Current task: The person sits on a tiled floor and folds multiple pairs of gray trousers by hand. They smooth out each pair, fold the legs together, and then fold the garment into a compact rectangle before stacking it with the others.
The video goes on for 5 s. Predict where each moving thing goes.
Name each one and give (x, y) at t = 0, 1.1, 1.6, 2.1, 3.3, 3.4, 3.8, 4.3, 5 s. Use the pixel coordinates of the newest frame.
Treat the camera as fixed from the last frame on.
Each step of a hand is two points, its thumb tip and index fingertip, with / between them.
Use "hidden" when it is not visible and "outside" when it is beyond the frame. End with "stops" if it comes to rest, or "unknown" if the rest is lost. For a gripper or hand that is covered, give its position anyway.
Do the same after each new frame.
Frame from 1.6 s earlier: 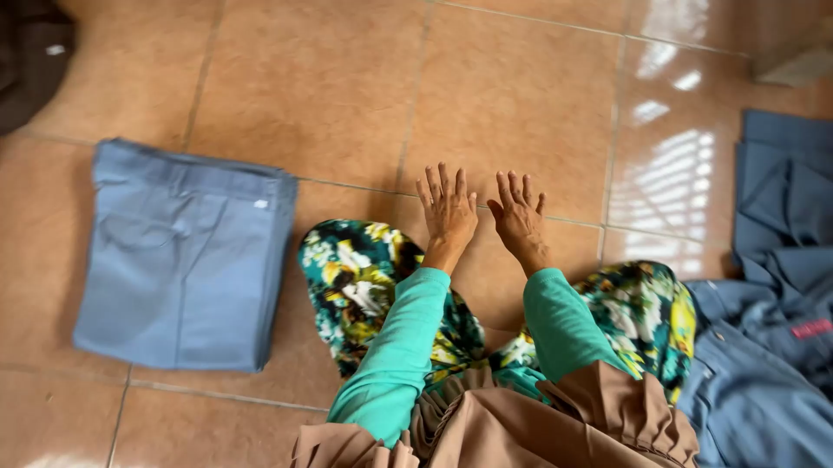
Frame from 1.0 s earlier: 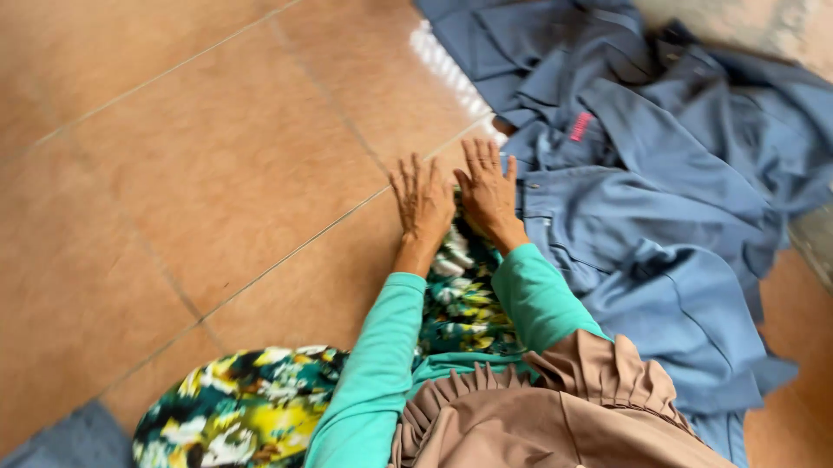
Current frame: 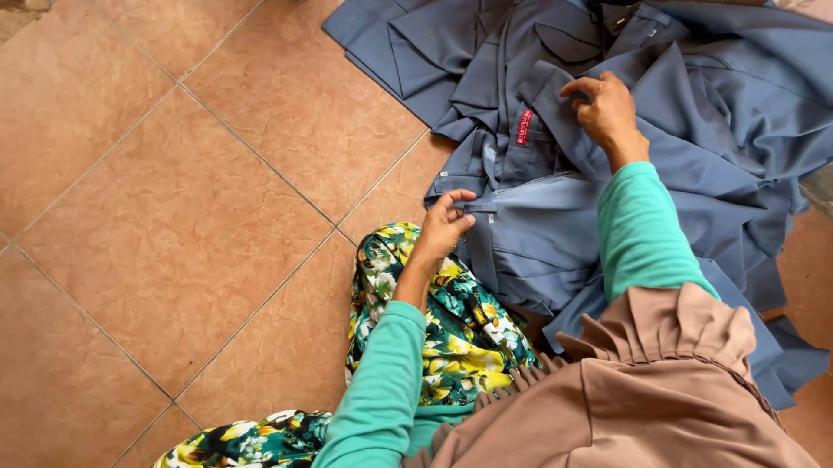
gray-blue trousers: (638, 149) (520, 181) (327, 119) (318, 225) (219, 296) (222, 294) (179, 311) (122, 368) (96, 374)
left hand: (473, 219)/(475, 198) (356, 168)/(341, 157) (71, 167)/(92, 159) (143, 389)/(153, 381) (224, 379)/(247, 368) (213, 360)/(249, 354) (120, 383)/(162, 381) (98, 433)/(138, 429) (16, 438)/(56, 426)
right hand: (582, 104)/(562, 91) (537, 187)/(546, 180) (413, 66)/(427, 63) (319, 265)/(320, 259) (269, 325)/(263, 329) (275, 336)/(270, 333) (272, 308)/(266, 307) (221, 281)/(225, 288) (253, 247)/(260, 249)

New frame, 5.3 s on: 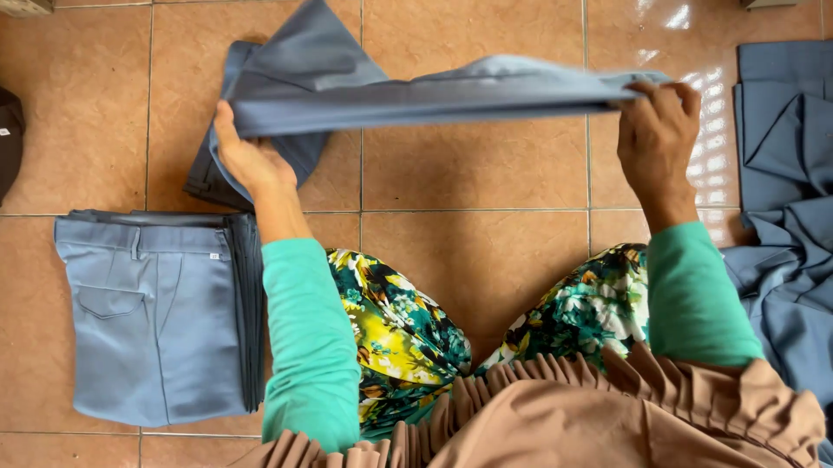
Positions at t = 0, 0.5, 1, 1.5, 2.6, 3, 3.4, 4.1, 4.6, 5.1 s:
gray-blue trousers: (377, 104) (393, 155) (396, 158) (394, 158) (393, 156) (413, 160) (454, 165) (450, 151) (442, 148) (491, 168)
left hand: (220, 105)/(232, 94) (312, 211)/(269, 233) (406, 231)/(408, 219) (394, 209)/(393, 205) (407, 230)/(402, 223) (422, 233)/(418, 232) (474, 242)/(485, 213) (449, 166)/(447, 181) (447, 209)/(439, 183) (486, 258)/(477, 226)
right hand: (633, 95)/(623, 106) (604, 197)/(596, 183) (577, 199)/(594, 184) (597, 108)/(596, 106) (565, 194)/(591, 188) (599, 177)/(605, 175) (693, 156)/(703, 145) (535, 158)/(540, 137) (594, 196)/(615, 185) (639, 174)/(635, 137)

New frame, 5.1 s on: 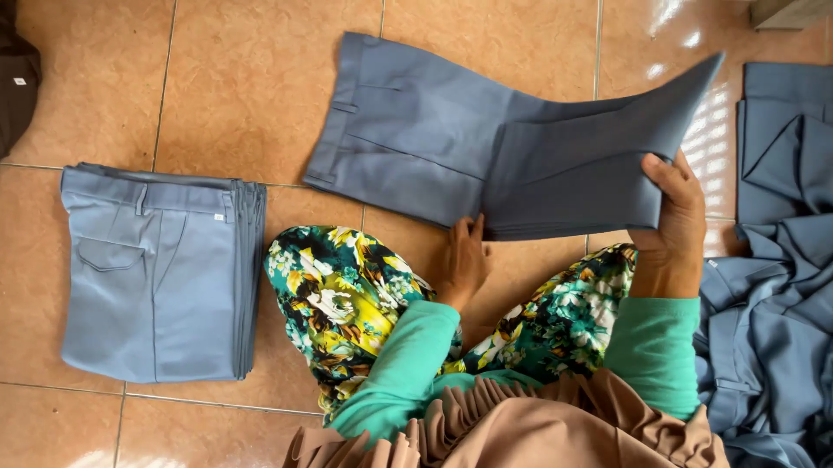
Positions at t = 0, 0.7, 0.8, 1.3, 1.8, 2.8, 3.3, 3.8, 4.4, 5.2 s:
gray-blue trousers: (501, 153) (471, 161) (479, 164) (488, 162) (486, 167) (466, 172) (466, 168) (476, 179) (452, 201) (473, 174)
left hand: (487, 246)/(480, 214) (504, 261)/(505, 264) (483, 258)/(489, 257) (417, 198)/(410, 190) (447, 206)/(440, 180) (434, 198)/(428, 170) (432, 199)/(427, 170) (425, 212)/(377, 193) (440, 206)/(408, 199) (487, 236)/(479, 254)
right hand: (645, 159)/(644, 126) (487, 221)/(493, 188) (497, 219)/(504, 184) (515, 218)/(531, 189) (449, 205)/(455, 176) (518, 118)/(528, 93) (511, 196)/(520, 170) (498, 250)/(524, 198) (507, 262)/(492, 223) (500, 242)/(500, 236)

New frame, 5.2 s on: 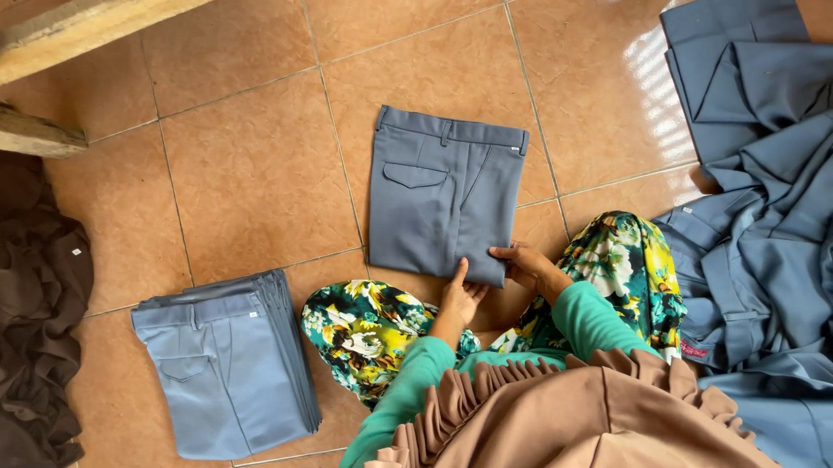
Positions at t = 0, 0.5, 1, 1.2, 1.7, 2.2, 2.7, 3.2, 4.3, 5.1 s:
gray-blue trousers: (445, 195) (442, 211) (409, 199) (295, 230) (235, 369) (244, 361) (237, 363) (237, 363) (237, 363) hidden
left hand: (468, 253)/(472, 266) (442, 276)/(432, 275) (358, 290)/(356, 276) (249, 364)/(236, 345) (251, 466)/outside (278, 447)/outside (254, 361)/(217, 362) (272, 339)/(236, 340) (504, 240)/(496, 213) (743, 378)/(761, 358)
right hand: (485, 250)/(485, 244) (501, 181)/(509, 186) (425, 134)/(427, 123) (271, 166)/(273, 141) (258, 346)/(268, 318) (262, 336)/(272, 304) (265, 344)/(222, 339) (281, 327)/(245, 317) (520, 234)/(535, 200) (782, 403)/outside

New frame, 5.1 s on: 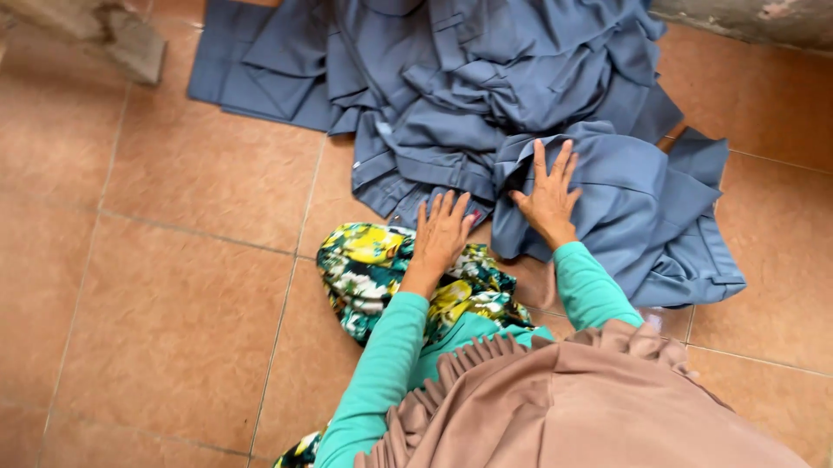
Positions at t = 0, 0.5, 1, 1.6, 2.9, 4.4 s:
gray-blue trousers: (625, 214) (623, 187) (514, 101) (506, 137) (366, 90) (329, 194)
left hand: (472, 219)/(466, 194) (487, 228)/(478, 211) (455, 217)/(439, 206) (480, 253)/(467, 213) (351, 206)/(350, 207) (226, 313)/(236, 305)
right hand: (511, 195)/(535, 142) (544, 104)/(565, 80) (452, 49)/(475, 33) (485, 156)/(473, 127) (300, 84)/(295, 76) (386, 204)/(397, 206)

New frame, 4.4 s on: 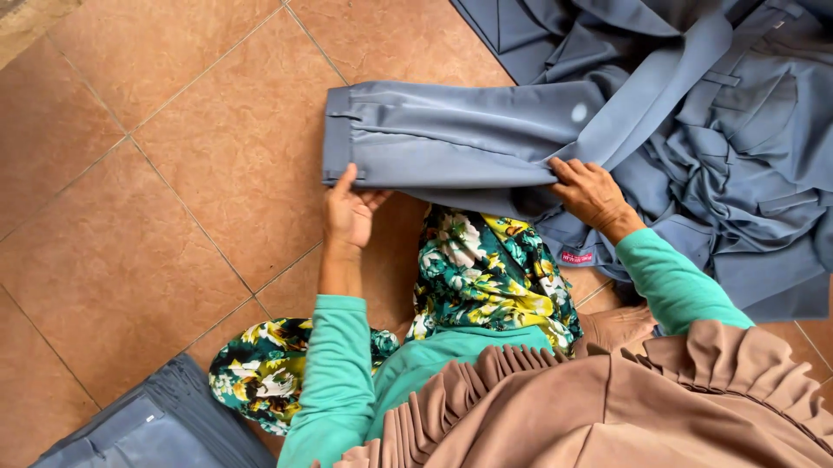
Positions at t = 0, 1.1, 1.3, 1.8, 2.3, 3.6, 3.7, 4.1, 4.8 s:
gray-blue trousers: (534, 137) (405, 132) (331, 172) (333, 182) (268, 221) (125, 233) (164, 236) (228, 252) (226, 252)
left hand: (353, 167)/(359, 166) (124, 217)/(135, 214) (101, 300)/(130, 301) (275, 235)/(304, 248) (145, 312)/(173, 324) (51, 268)/(69, 263) (95, 284)/(113, 290) (227, 310)/(212, 325) (251, 293)/(230, 310)
right hand: (549, 182)/(554, 191) (395, 147)/(400, 152) (344, 226)/(348, 228) (323, 254)/(328, 255) (348, 245)/(345, 245) (287, 137)/(271, 149) (307, 169)/(303, 178) (397, 227)/(381, 212) (374, 218)/(383, 217)

